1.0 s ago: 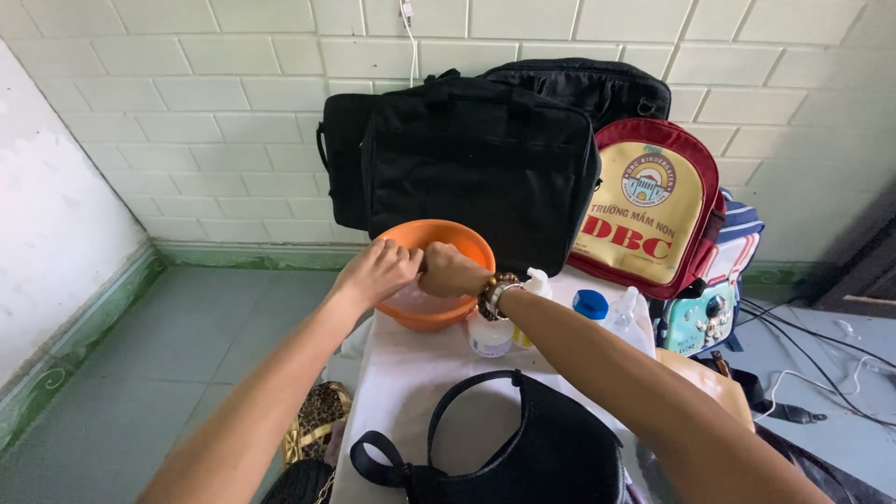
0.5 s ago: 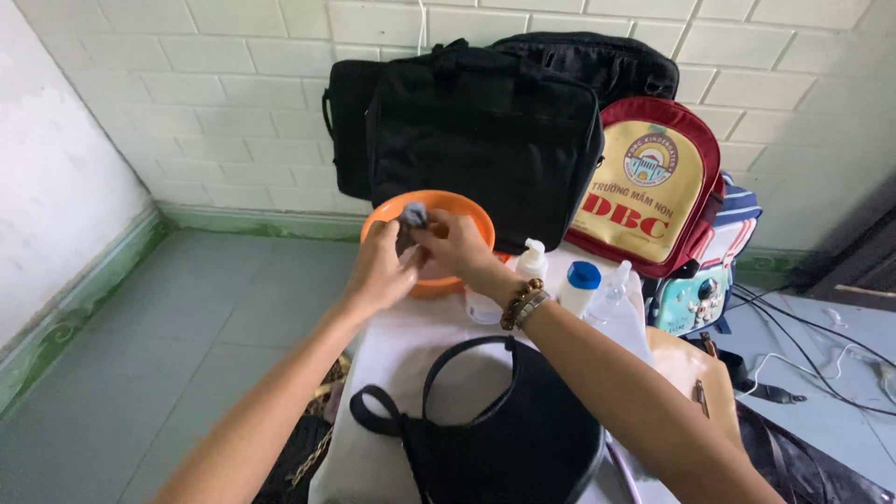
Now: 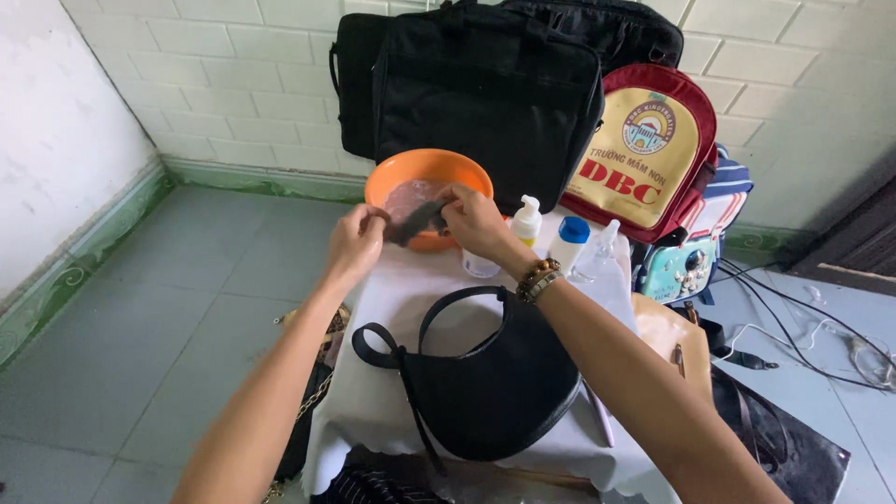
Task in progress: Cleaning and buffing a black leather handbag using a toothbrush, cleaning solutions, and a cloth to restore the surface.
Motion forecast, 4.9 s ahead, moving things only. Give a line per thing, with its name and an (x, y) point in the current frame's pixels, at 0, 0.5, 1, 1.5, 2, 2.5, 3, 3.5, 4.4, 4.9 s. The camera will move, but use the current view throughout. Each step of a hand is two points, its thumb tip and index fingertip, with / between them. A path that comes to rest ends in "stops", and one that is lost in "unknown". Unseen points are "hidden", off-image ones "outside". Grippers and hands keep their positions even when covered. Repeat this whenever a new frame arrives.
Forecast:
wet grey cloth: (416, 223) (435, 246) (421, 243) (422, 224) (425, 237) (424, 244) (442, 246) stops
white pump bottle with yellow label: (525, 227) (525, 227) (525, 227) (525, 227) (525, 227) (525, 227) (525, 227) (522, 243) (441, 247) (415, 281)
left hand: (390, 221)/(396, 213) (414, 230)/(420, 227) (417, 222)/(392, 227) (419, 213)/(413, 205) (413, 219)/(404, 212) (405, 240)/(403, 224) (440, 251)/(450, 239) (528, 248)/(505, 220) (450, 252)/(425, 229) (429, 297)/(386, 260)
right hand: (442, 211)/(431, 202) (436, 214)/(430, 192) (425, 212)/(432, 209) (447, 213)/(434, 210) (440, 222)/(432, 221) (440, 218)/(435, 203) (497, 289)/(481, 274) (556, 422)/(535, 416) (584, 340)/(589, 338) (499, 323)/(519, 331)

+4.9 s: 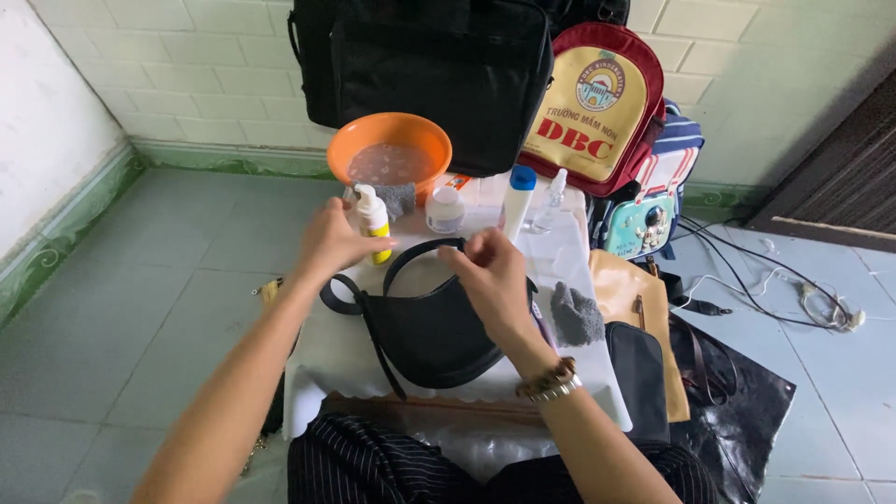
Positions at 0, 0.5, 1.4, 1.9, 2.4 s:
white pump bottle with yellow label: (374, 225) (363, 216) (363, 220) (526, 208) (607, 322)
black leather handbag: (440, 330) (440, 330) (440, 330) (451, 315) (463, 310)
left hand: (388, 241)/(347, 210) (182, 321)/(158, 348) (362, 268)/(359, 257) (395, 288)/(370, 305) (392, 268)/(373, 274)
right hand: (444, 252)/(463, 258) (216, 358)/(241, 315) (341, 235)/(380, 189) (526, 172)/(549, 135) (579, 304)/(574, 244)

